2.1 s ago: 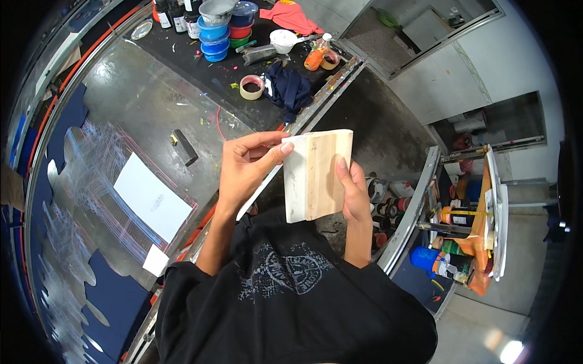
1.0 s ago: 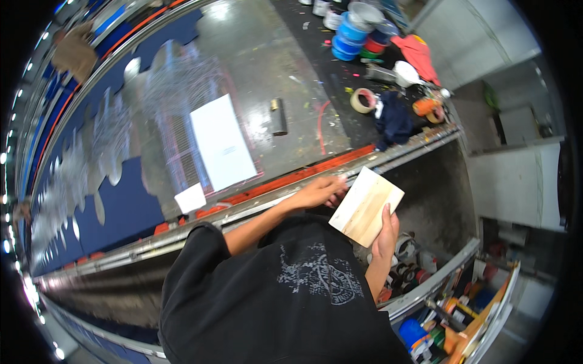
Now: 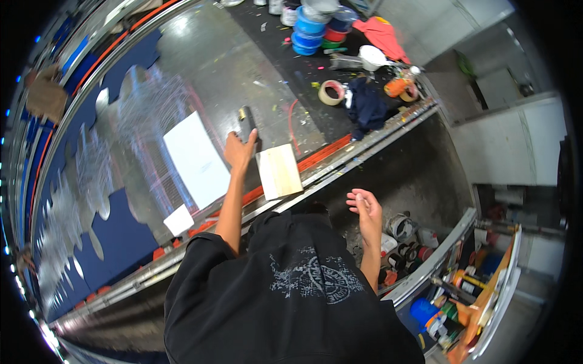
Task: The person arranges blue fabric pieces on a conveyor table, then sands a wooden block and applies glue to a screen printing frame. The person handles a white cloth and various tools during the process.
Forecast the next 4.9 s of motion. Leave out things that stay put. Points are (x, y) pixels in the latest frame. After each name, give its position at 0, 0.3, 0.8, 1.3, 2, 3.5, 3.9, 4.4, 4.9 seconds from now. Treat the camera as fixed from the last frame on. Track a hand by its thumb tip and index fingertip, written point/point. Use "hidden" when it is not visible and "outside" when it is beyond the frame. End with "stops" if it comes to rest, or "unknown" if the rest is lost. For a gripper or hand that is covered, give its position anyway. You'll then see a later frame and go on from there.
dark sanding block: (248, 126) (268, 98) (338, 82) (338, 82) hidden hidden hidden hidden hidden
teal correction pen: hidden hidden hidden hidden hidden (377, 346) (349, 362) outside outside
small white pen cap: hidden hidden hidden hidden hidden (388, 357) outside outside hidden
left hand: (255, 134)/(236, 136) (273, 109)/(259, 105) (354, 140)/(351, 137) (357, 241)/(337, 245) (349, 266)/(343, 259) (378, 342)/(375, 339) (353, 357)/(349, 353) outside/(343, 361) outside
right hand: (359, 195)/(354, 191) (360, 203)/(358, 199) (358, 238)/(356, 238) (348, 268)/(348, 266) (370, 336)/(371, 329) (381, 350)/(380, 347) outside/(357, 359) outside outside

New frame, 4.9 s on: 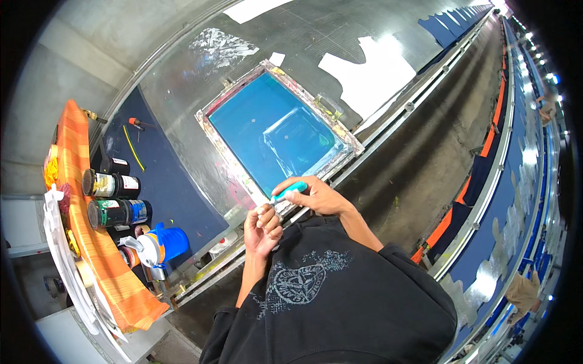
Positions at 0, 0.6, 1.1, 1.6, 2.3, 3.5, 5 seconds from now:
teal correction pen: (290, 191) (285, 201) (286, 197) (281, 196) (278, 197) (284, 194) (395, 137)
left hand: (256, 207)/(259, 213) (268, 218)/(270, 219) (272, 219)/(273, 222) (265, 218)/(268, 222) (240, 205)/(247, 215) (262, 210)/(263, 215) (240, 219)/(245, 228)
right hand: (287, 195)/(278, 194) (280, 200)/(274, 204) (280, 188)/(277, 202) (276, 188)/(271, 204) (271, 195)/(268, 199) (279, 187)/(274, 196) (390, 133)/(391, 140)

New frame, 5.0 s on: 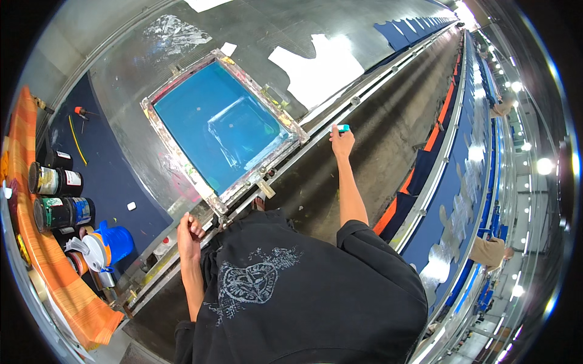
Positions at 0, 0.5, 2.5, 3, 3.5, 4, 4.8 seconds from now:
teal correction pen: (341, 129) (335, 129) (244, 106) (296, 46) hidden hidden hidden
blue screen printing frame: (221, 127) (221, 127) (93, 127) (139, 98) outside hidden hidden
left hand: (185, 212)/(191, 221) (191, 213)/(196, 220) (160, 170)/(181, 163) (159, 192)/(173, 177) (65, 204)/(62, 173) (41, 225)/(41, 162) (32, 251)/(43, 156)
right hand: (335, 125)/(336, 131) (327, 126)/(333, 132) (240, 103)/(227, 106) (317, 42)/(285, 33) unknown

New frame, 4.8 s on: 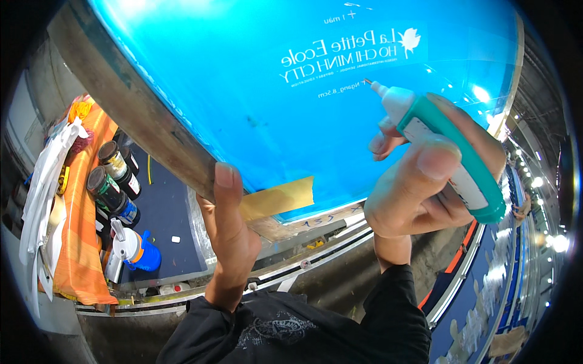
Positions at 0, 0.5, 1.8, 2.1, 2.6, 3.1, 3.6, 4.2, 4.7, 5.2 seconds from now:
teal correction pen: (442, 150) (503, 181) (543, 268) (535, 250) (508, 195) (495, 181) (494, 168) (473, 137) (424, 122) (475, 155)
blue screen printing frame: (328, 50) (409, 60) (512, 154) (487, 122) (386, 52) (351, 35) (351, 32) (307, 15) outside (312, 53)
left hand: (203, 174)/(210, 148) (287, 141)/(278, 128) (397, 172)/(395, 151) (370, 165)/(367, 138) (247, 154)/(253, 120) (213, 158)/(214, 121) (212, 151)/(225, 116) (272, 145)/(263, 124) (362, 133)/(340, 95) (115, 110)/(129, 96)
right hand: (419, 145)/(416, 87) (493, 173)/(488, 125) (542, 265)/(554, 228) (540, 246)/(551, 212) (508, 222)/(495, 126) (504, 204)/(466, 106) (454, 165)/(464, 89) (457, 110)/(480, 78) (349, 109)/(415, 88) (462, 165)/(466, 134)

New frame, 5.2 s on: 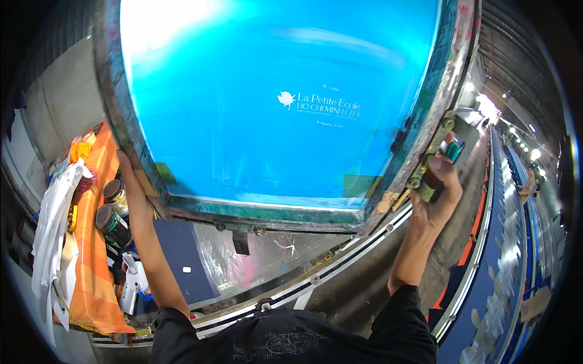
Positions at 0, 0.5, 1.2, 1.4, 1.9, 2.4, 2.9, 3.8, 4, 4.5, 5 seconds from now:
teal correction pen: (452, 147) (502, 133) (487, 116) (489, 119) (497, 124) (491, 109) (492, 109) (326, 205) (289, 219) (403, 163) (393, 172)
blue screen printing frame: (282, 86) (261, 57) (234, 60) (240, 56) (242, 53) (211, 50) (208, 53) (279, 67) (206, 61) (201, 85) (249, 90)
left hand: (116, 153)/(127, 139) (55, 195)/(67, 173) unknown
right hand: (440, 160)/(441, 129) (440, 177)/(484, 142) (441, 149)/(466, 122) (440, 152)/(465, 134) (463, 161)/(472, 126) (433, 153)/(470, 129) (425, 158)/(466, 128) (247, 189)/(309, 192) (208, 226)/(276, 212) (457, 174)/(415, 110) (406, 191)/(390, 128)

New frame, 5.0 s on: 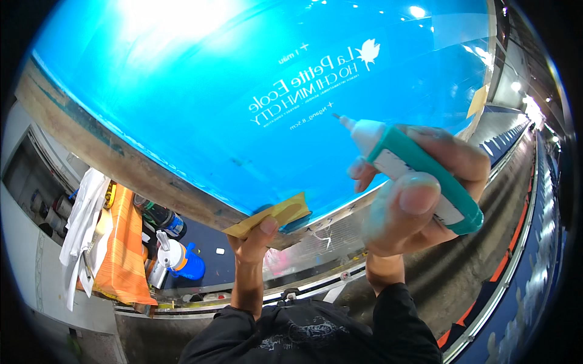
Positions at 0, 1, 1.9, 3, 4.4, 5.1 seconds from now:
teal correction pen: (414, 173) (399, 169) (396, 163) (397, 169) (398, 159) (386, 164)
blue screen printing frame: (278, 77) (296, 80) (296, 81) (292, 81) (286, 81) (287, 80)
left hand: (266, 219)/(257, 197) (278, 227)/(269, 205) (279, 224)/(267, 201) (279, 229)/(266, 205) stops
right hand: (422, 200)/(418, 118) (384, 195)/(399, 120) (383, 183)/(400, 117) (376, 188)/(399, 122) (358, 176)/(390, 117) (353, 177)/(384, 120)

